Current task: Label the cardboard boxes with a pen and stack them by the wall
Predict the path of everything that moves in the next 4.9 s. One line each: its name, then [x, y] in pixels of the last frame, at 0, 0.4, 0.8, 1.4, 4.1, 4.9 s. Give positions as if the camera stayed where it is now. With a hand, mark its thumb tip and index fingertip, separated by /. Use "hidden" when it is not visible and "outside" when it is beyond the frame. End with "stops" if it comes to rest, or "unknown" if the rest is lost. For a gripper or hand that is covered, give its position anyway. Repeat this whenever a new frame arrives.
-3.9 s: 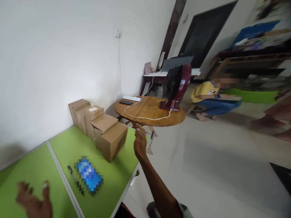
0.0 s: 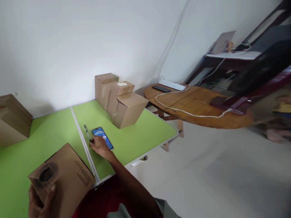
cardboard box with dark round stain: [63, 180] [85, 186] [85, 182] [82, 179] [34, 177] hidden
black and grey pen: [88, 134] [100, 160] [98, 174] [105, 168] [87, 138] [87, 138]
left hand: [58, 179]/[44, 175] [75, 176]/[59, 166] [79, 178]/[62, 165] [74, 177]/[57, 165] [22, 195]/[27, 188] unknown
right hand: [87, 141]/[88, 142] [88, 162]/[87, 161] [80, 175]/[76, 172] [86, 171]/[85, 176] [65, 176]/[57, 166] [49, 156]/[49, 147]

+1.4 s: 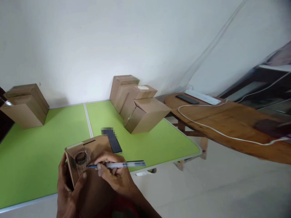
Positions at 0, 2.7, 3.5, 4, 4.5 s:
cardboard box with dark round stain: [91, 170] [46, 158] hidden hidden hidden
black and grey pen: [116, 165] [97, 134] stops
left hand: [84, 166]/[68, 152] [35, 170]/[38, 166] unknown
right hand: [96, 163]/[93, 168] [71, 164]/[65, 153] [60, 143]/[61, 135] [177, 111]/[170, 108] [150, 123]/[152, 114]

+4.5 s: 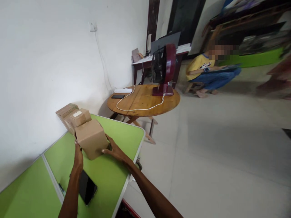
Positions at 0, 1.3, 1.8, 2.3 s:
taped cardboard box with torn corner: [92, 139] outside outside outside
right hand: [102, 148]/[104, 134] outside outside outside/[35, 208]

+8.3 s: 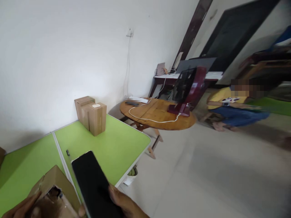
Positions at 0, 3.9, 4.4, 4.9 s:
smartphone: [95, 187] [91, 171] stops
right hand: [106, 194]/[88, 189] [52, 199]/[53, 169] [33, 216]/[41, 176] [25, 200]/[30, 196]

